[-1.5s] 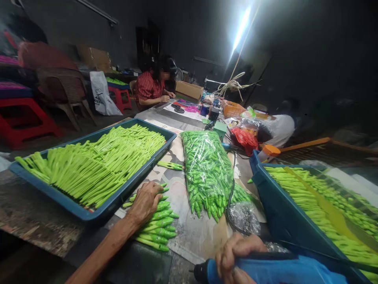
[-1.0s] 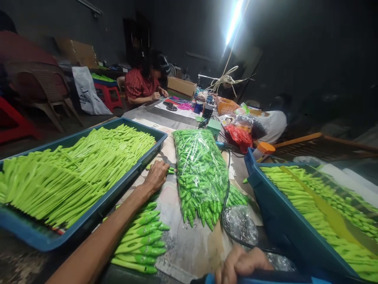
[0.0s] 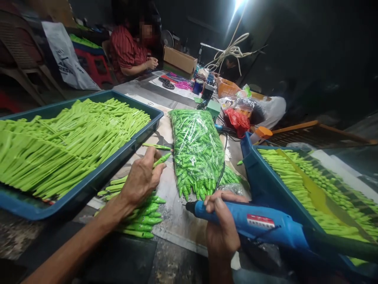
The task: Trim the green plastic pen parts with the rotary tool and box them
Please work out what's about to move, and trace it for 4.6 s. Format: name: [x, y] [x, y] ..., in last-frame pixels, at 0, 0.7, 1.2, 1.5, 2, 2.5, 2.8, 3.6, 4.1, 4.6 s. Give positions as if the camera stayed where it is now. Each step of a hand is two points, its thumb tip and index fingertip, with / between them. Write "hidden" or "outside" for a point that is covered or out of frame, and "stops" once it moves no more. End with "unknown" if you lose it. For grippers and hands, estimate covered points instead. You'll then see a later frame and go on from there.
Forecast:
blue rotary tool: [251, 220] [258, 240] outside outside outside outside hidden hidden hidden hidden
green plastic pen part: [155, 164] [160, 265] [167, 264] [169, 267] [171, 275] [170, 283] outside outside outside outside
left hand: [164, 164]/[161, 159] [171, 229]/[176, 247] [177, 229]/[180, 241] [177, 231]/[177, 239] [173, 235]/[181, 241] [176, 244]/[179, 249] [168, 270]/[173, 267] outside outside outside
right hand: [219, 199]/[225, 197] [224, 216]/[231, 211] [243, 252]/[252, 244] [261, 267]/[269, 258] outside/[292, 273] outside outside outside outside outside

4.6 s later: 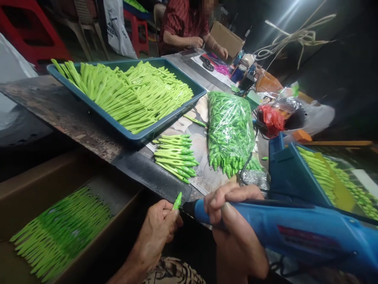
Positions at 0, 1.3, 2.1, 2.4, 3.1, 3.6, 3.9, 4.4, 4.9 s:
blue rotary tool: [278, 227] [270, 182] [329, 227] [334, 232] [329, 230] [324, 233] [319, 236] [305, 240] [282, 228]
green plastic pen part: [172, 215] hidden [197, 202] [197, 203] [192, 194] [186, 199] [176, 210] [169, 223] [171, 219]
right hand: [224, 201]/[233, 201] [249, 163]/[252, 164] [285, 203]/[296, 196] [291, 209]/[299, 198] [294, 211]/[299, 200] [291, 215]/[297, 203] [288, 218]/[290, 205] [265, 221]/[266, 207] [232, 211]/[239, 197]

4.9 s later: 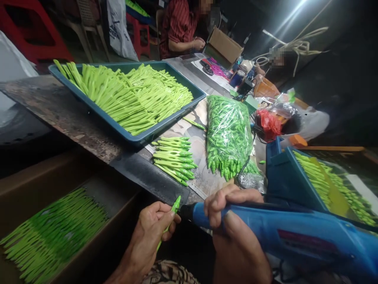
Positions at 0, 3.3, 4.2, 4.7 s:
blue rotary tool: [278, 231] [300, 194] [283, 187] [319, 215]
green plastic pen part: [194, 124] [191, 123] [196, 168] [204, 202]
left hand: [179, 209]/[177, 217] [199, 127]/[199, 127] [208, 164]/[201, 163] [212, 185]/[215, 189]
right hand: [230, 213]/[237, 200] [286, 187]/[279, 184] [257, 170]/[262, 170] [281, 195]/[293, 190]

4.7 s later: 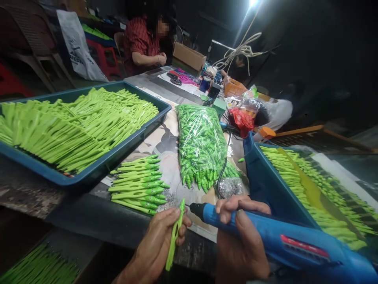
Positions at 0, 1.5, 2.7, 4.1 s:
blue rotary tool: [275, 235] [305, 265] [300, 280] outside
green plastic pen part: [175, 234] [174, 233] [171, 244] outside
left hand: [183, 209]/[187, 213] [180, 209]/[184, 216] [172, 219]/[179, 224] [141, 268]/[144, 269]
right hand: [240, 214]/[248, 207] [268, 241]/[272, 227] [260, 245]/[265, 233] [219, 267]/[226, 254]

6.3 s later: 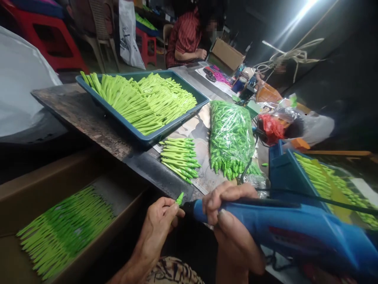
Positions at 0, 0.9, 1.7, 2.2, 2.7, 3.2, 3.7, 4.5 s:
blue rotary tool: hidden [292, 244] [287, 232] [282, 229] [280, 230] [268, 221] [262, 214] [256, 212]
green plastic pen part: [174, 209] [180, 204] [183, 203] [180, 205] [176, 214] [179, 209] stops
left hand: [180, 202]/[180, 209] [184, 204]/[185, 198] [186, 205]/[187, 201] [184, 204]/[184, 205] [181, 209]/[180, 209] [185, 206]/[182, 210] [183, 208]/[182, 210] [183, 209]/[181, 209]

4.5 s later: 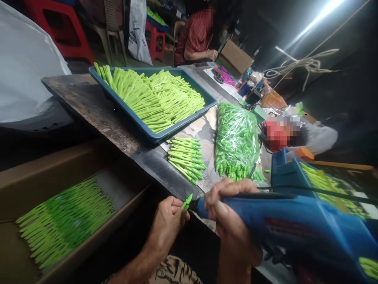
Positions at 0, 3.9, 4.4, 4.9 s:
blue rotary tool: [278, 222] hidden [268, 152] [268, 152]
green plastic pen part: [184, 208] hidden hidden [212, 200]

